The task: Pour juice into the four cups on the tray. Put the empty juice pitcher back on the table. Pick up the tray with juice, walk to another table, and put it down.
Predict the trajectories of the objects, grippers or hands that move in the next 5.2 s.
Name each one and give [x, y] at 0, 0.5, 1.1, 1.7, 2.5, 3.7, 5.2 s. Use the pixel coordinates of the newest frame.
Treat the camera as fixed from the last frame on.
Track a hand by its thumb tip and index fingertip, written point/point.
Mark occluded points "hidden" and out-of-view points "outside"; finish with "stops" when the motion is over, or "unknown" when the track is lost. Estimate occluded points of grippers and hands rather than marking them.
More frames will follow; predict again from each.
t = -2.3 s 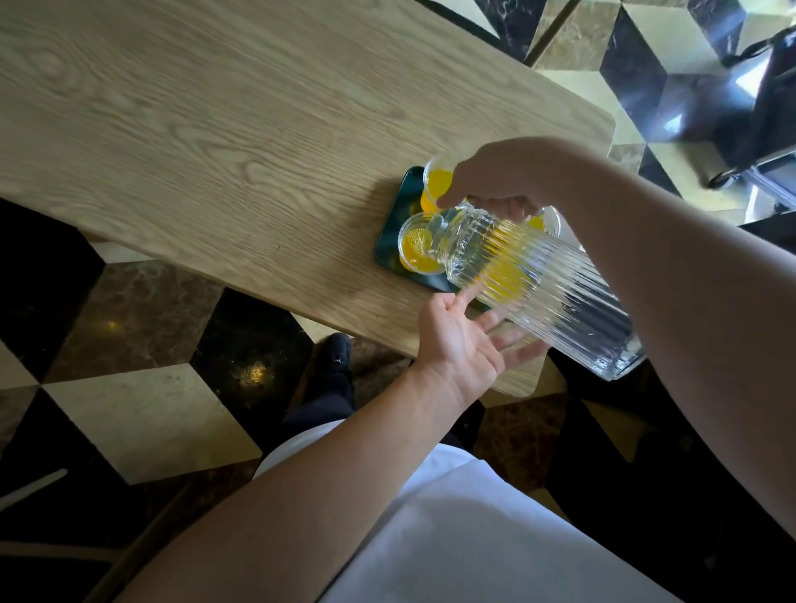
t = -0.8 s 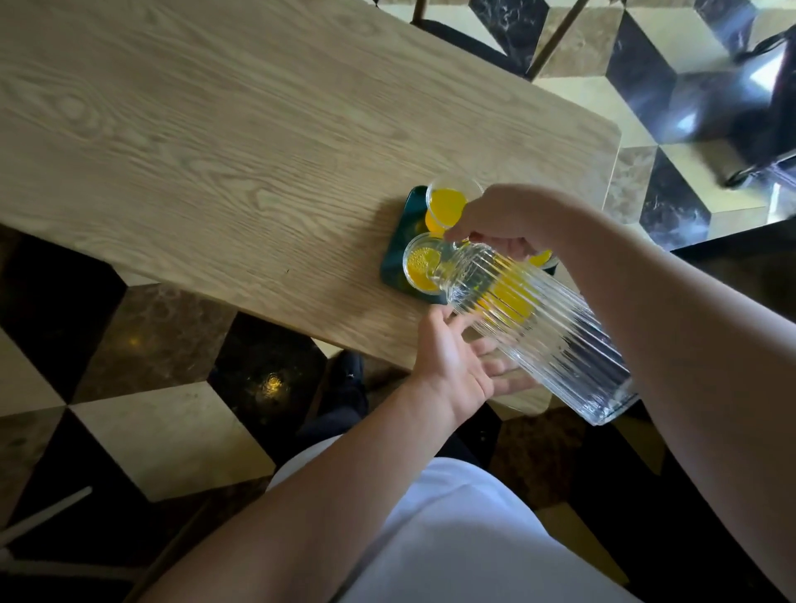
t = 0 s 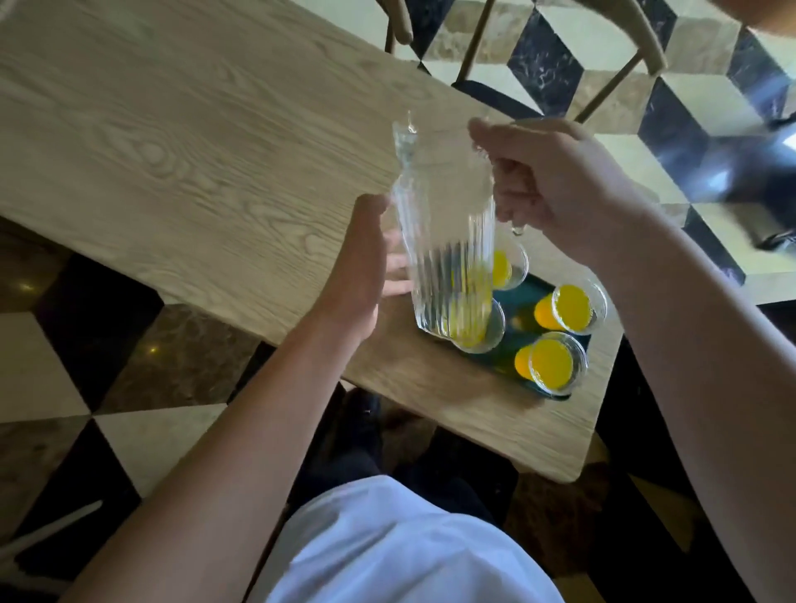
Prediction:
clear ribbed pitcher: [445, 230] [358, 154] [356, 164] [356, 159] [345, 169] stops
dark green tray with four juice cups: [520, 321] [520, 321] [520, 321] [520, 321] [520, 321] [507, 321] [499, 318]
left hand: [389, 201]/[413, 195] [309, 129]/[321, 105] [319, 150]/[327, 133] [314, 136]/[310, 110] [472, 241]/[467, 240] [437, 275]/[439, 261] [409, 292]/[409, 260]
right hand: [473, 129]/[514, 156] [394, 85]/[392, 112] [393, 102]/[395, 142] [406, 113]/[398, 135] [643, 296]/[645, 289] [583, 358]/[582, 338] [588, 342]/[586, 320]

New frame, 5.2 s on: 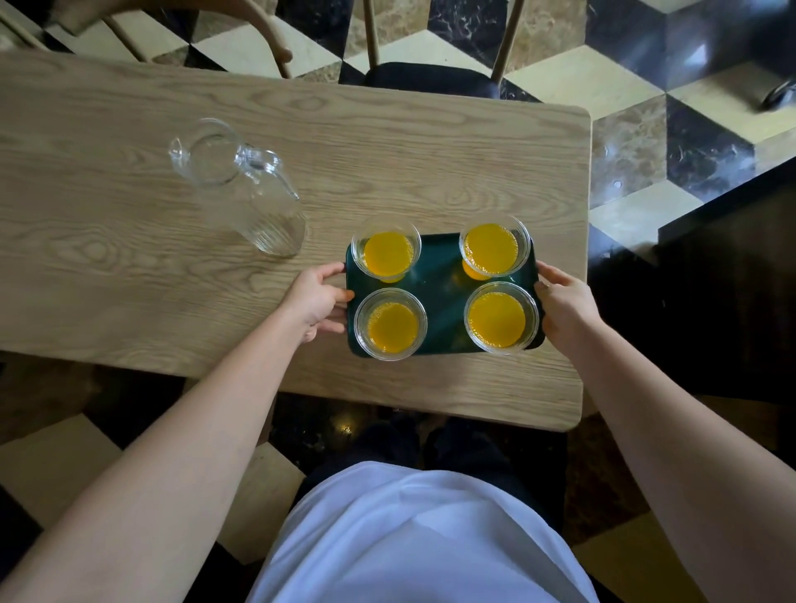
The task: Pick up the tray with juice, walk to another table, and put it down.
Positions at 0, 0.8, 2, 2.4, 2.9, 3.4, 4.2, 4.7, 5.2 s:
dark green tray with four juice cups: [443, 293] [355, 348] [1, 477] outside outside outside outside outside outside
left hand: [348, 298]/[343, 267] [263, 413]/[242, 378] outside outside outside outside outside outside outside
right hand: [539, 287]/[534, 265] [437, 295]/[420, 272] [53, 375]/[38, 367] outside outside outside outside outside outside

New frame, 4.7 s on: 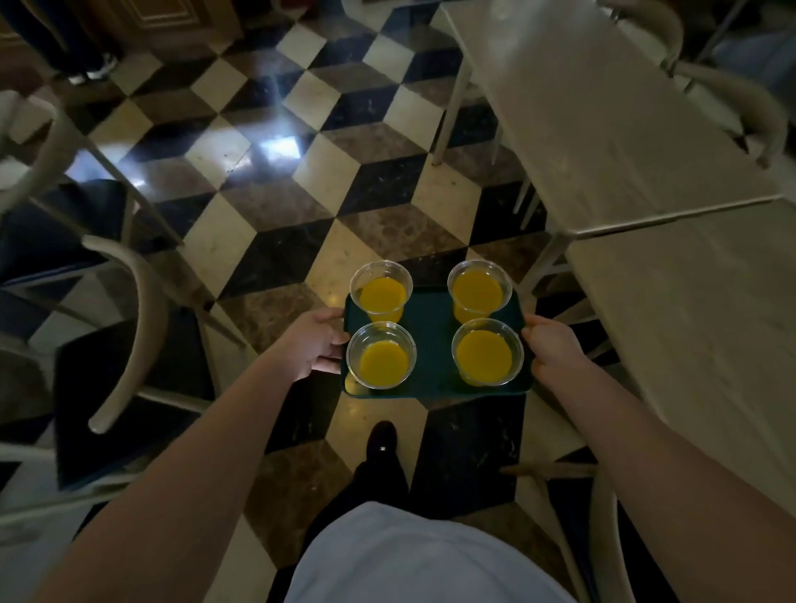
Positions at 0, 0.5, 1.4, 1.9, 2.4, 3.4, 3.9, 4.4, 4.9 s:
dark green tray with four juice cups: [434, 343] [405, 234] [440, 121] [456, 81] [466, 46] [539, 34] [555, 46] [555, 61] [557, 69]
left hand: [349, 344]/[347, 314] [327, 219]/[336, 202] [383, 97]/[388, 90] [411, 54]/[418, 53] [432, 18]/[439, 19] [517, 7]/[527, 10] [534, 18]/[546, 22] [538, 34]/[550, 37] [541, 41]/[554, 46]
right hand: [523, 338]/[513, 316] [484, 242]/[483, 231] [500, 135]/[501, 127] [506, 96]/[508, 90] [509, 61]/[517, 61] [567, 54]/[577, 55] [581, 65]/[591, 67] [575, 79]/[585, 86] [576, 89]/[586, 97]

